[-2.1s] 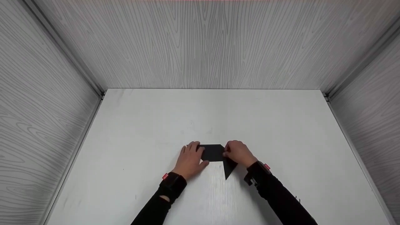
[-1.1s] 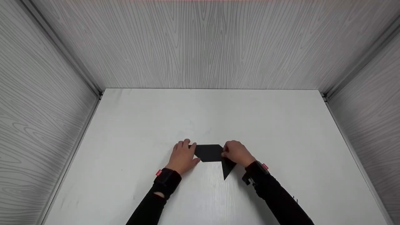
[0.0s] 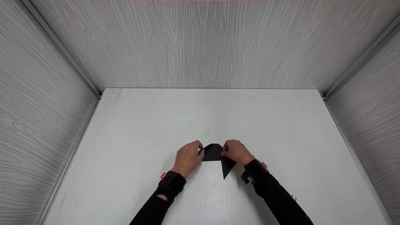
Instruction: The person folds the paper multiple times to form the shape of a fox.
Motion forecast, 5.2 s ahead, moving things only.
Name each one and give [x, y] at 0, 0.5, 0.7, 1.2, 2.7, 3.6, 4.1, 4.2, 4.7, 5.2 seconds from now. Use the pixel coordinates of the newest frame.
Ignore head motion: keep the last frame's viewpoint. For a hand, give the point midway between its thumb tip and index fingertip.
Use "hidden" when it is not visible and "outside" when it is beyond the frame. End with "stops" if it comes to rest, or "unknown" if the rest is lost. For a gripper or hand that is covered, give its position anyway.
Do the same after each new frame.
left hand: [200, 147] [210, 155] [212, 157] [213, 160] [213, 167] stops

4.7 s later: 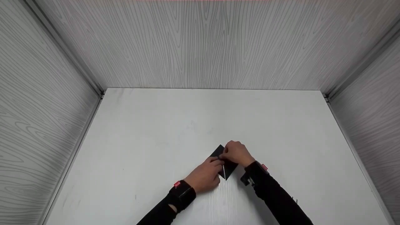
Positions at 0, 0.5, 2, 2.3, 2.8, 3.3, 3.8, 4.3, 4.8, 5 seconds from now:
left hand: [216, 170] [216, 168] [207, 152] [210, 148] [213, 145] [214, 141] [214, 141] [213, 144] [211, 146] [209, 148]

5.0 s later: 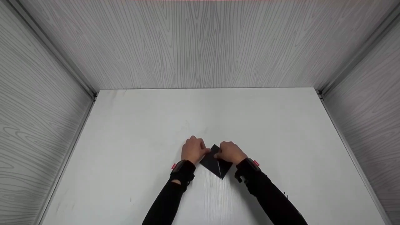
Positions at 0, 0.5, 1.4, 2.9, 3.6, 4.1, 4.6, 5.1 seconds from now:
left hand: [205, 148] [201, 151] [194, 159] stops
right hand: [215, 153] [215, 153] [215, 153] [207, 147] [212, 141] [212, 142] [219, 145] [220, 148]

